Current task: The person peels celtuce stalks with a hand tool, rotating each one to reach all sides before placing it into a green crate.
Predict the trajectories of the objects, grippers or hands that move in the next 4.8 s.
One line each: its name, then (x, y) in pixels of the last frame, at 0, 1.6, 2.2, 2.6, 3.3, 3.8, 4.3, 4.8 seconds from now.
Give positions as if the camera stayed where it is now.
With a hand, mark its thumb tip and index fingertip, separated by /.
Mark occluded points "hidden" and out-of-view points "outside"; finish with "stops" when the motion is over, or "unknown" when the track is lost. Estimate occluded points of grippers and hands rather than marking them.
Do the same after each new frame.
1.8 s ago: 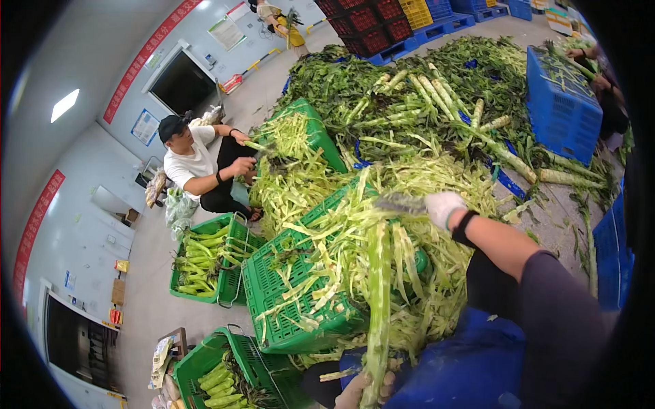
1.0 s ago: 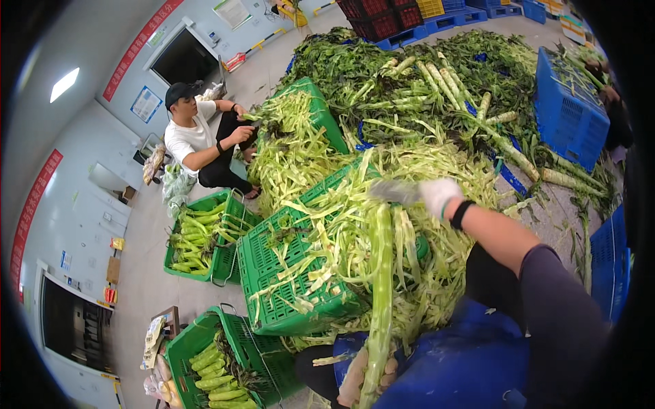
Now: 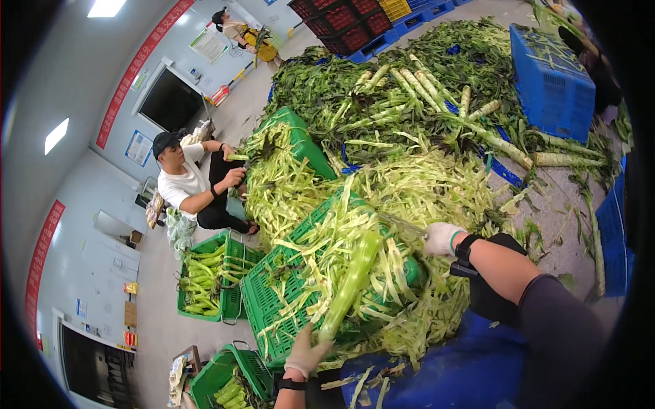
metal peeler knife: (403, 225) (355, 247) (327, 257) (395, 231) (391, 248) (450, 251) (415, 258) (379, 210)
celtuce stalk: (341, 302) (328, 341) (314, 338) (342, 292) (344, 315) (350, 298) (360, 269) (393, 283)
left hand: (328, 341)/(311, 324) (256, 400)/(259, 396) (335, 327)/(304, 314) (362, 285)/(345, 269) (356, 325)/(340, 299) (380, 306)/(386, 288) (394, 320)/(375, 306) (419, 353)/(402, 331)
right hand: (433, 251)/(441, 250) (375, 232)/(356, 226) (354, 271)/(345, 257) (417, 266)/(422, 256) (427, 283)/(423, 273) (444, 271)/(447, 267) (435, 288)/(440, 278) (413, 213)/(412, 210)

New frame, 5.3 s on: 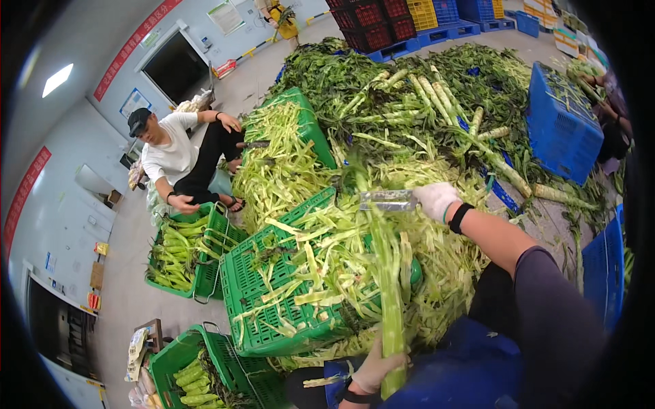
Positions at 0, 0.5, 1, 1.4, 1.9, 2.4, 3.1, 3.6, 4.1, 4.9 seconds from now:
metal peeler knife: (389, 200) (383, 186) (379, 232) (378, 206) (376, 245) (376, 293) (383, 188) (372, 226) (379, 279) (376, 181)
left hand: (402, 356)/(391, 328) (394, 350)/(401, 333) (385, 335)/(402, 333) (381, 332)/(402, 330) (374, 329)/(400, 332) (372, 329)/(398, 330) (373, 326)/(400, 329) (373, 329)/(396, 326) (374, 329)/(399, 331) (368, 336)/(397, 332)
right hand: (420, 212)/(420, 211) (416, 201)/(411, 199) (421, 232)/(416, 231) (416, 213)/(413, 212) (417, 237)/(413, 237) (412, 255)/(407, 256) (414, 200)/(413, 199) (413, 227)/(409, 228) (419, 254)/(414, 255) (406, 190)/(403, 188)

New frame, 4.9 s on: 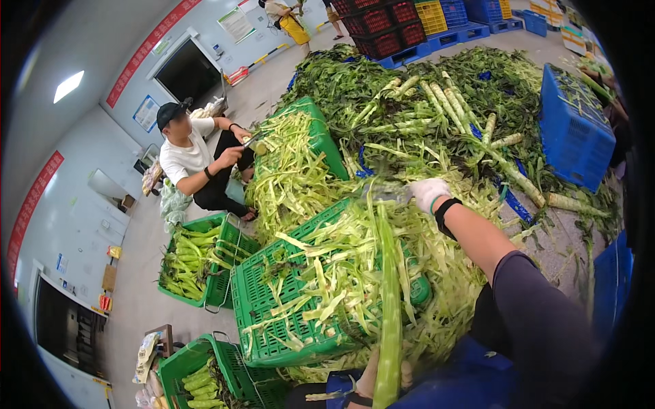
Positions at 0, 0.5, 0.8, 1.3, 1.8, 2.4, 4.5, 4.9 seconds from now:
metal peeler knife: (389, 193) (384, 294) (399, 222) hidden hidden hidden hidden hidden
celtuce stalk: (391, 302) (392, 313) (385, 324) (287, 354) (180, 399) hidden hidden hidden
celtuce stalk: (512, 172) (512, 172) (512, 172) (512, 172) (512, 172) (512, 172) hidden (404, 283)
left hand: (375, 351)/(405, 348) (380, 346)/(406, 349) (364, 347)/(395, 345) (266, 382)/(258, 368) (220, 353)/(204, 344) (407, 298)/(395, 277) (414, 311)/(394, 292) (331, 328)/(351, 303)
right hand: (420, 203)/(416, 201) (429, 273)/(426, 271) (423, 237)/(425, 234) (463, 207)/(467, 208) (460, 200)/(463, 202) (542, 228)/(547, 225) unknown

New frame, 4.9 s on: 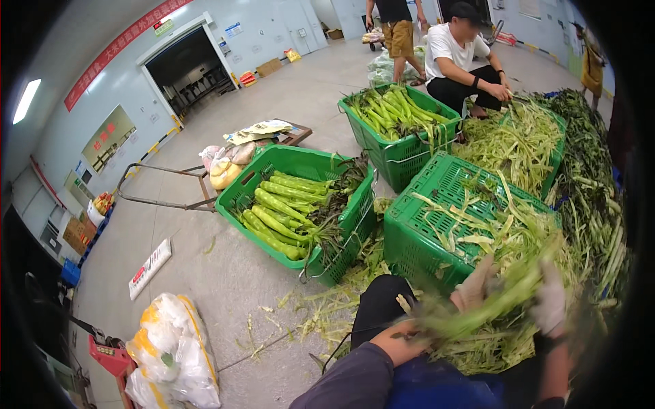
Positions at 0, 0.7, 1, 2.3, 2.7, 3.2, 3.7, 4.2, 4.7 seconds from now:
metal peeler knife: hidden (546, 328) (562, 328) (533, 284) (524, 293) (482, 312) (567, 292) (547, 285) (476, 307)
celtuce stalk: (491, 302) (507, 309) (493, 310) (461, 326) (461, 325) (464, 321) (469, 315) (457, 316) (453, 313)
left hand: (496, 262)/(512, 264) (512, 316)/(512, 317) (524, 301)/(518, 303) (468, 325)/(464, 355) (464, 327)/(462, 351) (465, 330)/(467, 347) (461, 325)/(466, 344) (462, 322)/(469, 340) (456, 317)/(466, 330)
right hand: (533, 295)/(537, 279) (559, 350)/(560, 347) (551, 357)/(559, 354) (547, 319)/(545, 312) (539, 326)/(537, 322) (523, 334)/(519, 330) (555, 320)/(556, 317) (543, 324)/(542, 321) (505, 329)/(507, 327)

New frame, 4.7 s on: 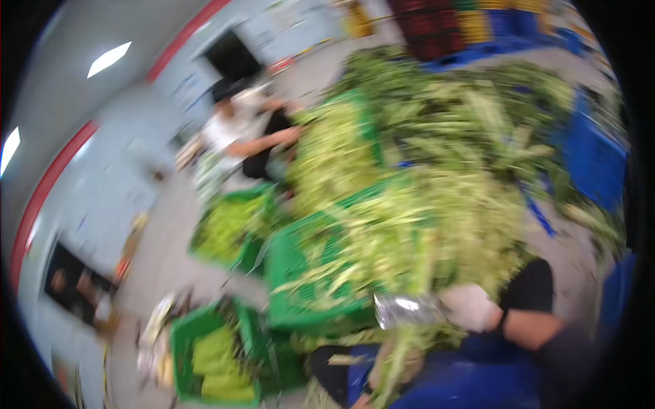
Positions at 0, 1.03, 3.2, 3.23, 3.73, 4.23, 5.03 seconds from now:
metal peeler knife: (409, 309) (462, 220) (441, 244) (424, 272) (394, 340) (428, 265) (414, 291)
celtuce stalk: (409, 317) (426, 310) (414, 318) (414, 319) (412, 315) (412, 322) (403, 320)
left hand: (394, 336)/(417, 332) (405, 331)/(425, 337) (398, 340)/(413, 348) (397, 341)/(411, 348) (383, 340)/(406, 359) (388, 337)/(412, 353) (383, 336)/(408, 343)
right hand: (451, 295)/(453, 290) (488, 246)/(488, 246) (481, 258)/(476, 253) (469, 281)/(465, 278) (450, 312)/(443, 309) (469, 273)/(465, 271) (454, 305)/(453, 299)

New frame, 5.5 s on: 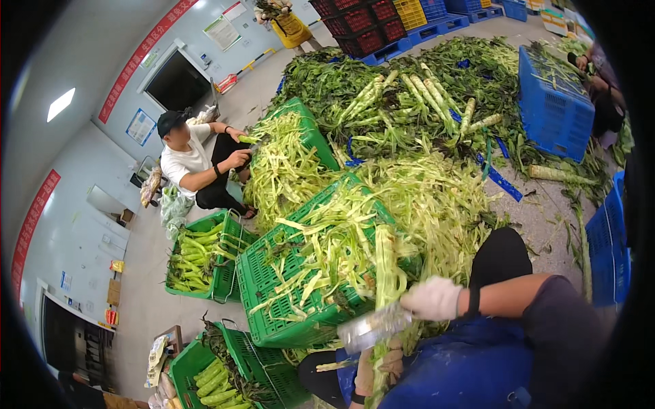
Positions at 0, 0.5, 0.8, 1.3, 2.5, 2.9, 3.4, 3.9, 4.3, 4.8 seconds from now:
metal peeler knife: (375, 327) (388, 256) (394, 215) (411, 219) (390, 233) (402, 217) (417, 201) (404, 208) (397, 219) (373, 304)
celtuce stalk: (385, 307) (380, 311) (386, 312) (387, 314) (386, 313) (389, 315) (396, 314) (391, 309) (389, 308) (376, 309)
left hand: (368, 337)/(396, 340) (377, 340)/(392, 336) (383, 354)/(394, 347) (388, 349)/(393, 344) (374, 333)/(399, 343) (376, 340)/(399, 346) (381, 337)/(404, 348) (381, 338)/(402, 346) (391, 338)/(390, 331) (385, 341)/(399, 336)
right hand: (422, 293)/(414, 292) (430, 252)/(422, 248) (431, 227)/(426, 226) (446, 235)/(447, 231) (428, 238)/(424, 235) (436, 235)/(435, 232) (443, 218)/(445, 218) (435, 223)/(433, 221) (432, 229)/(429, 228) (420, 275)/(411, 274)

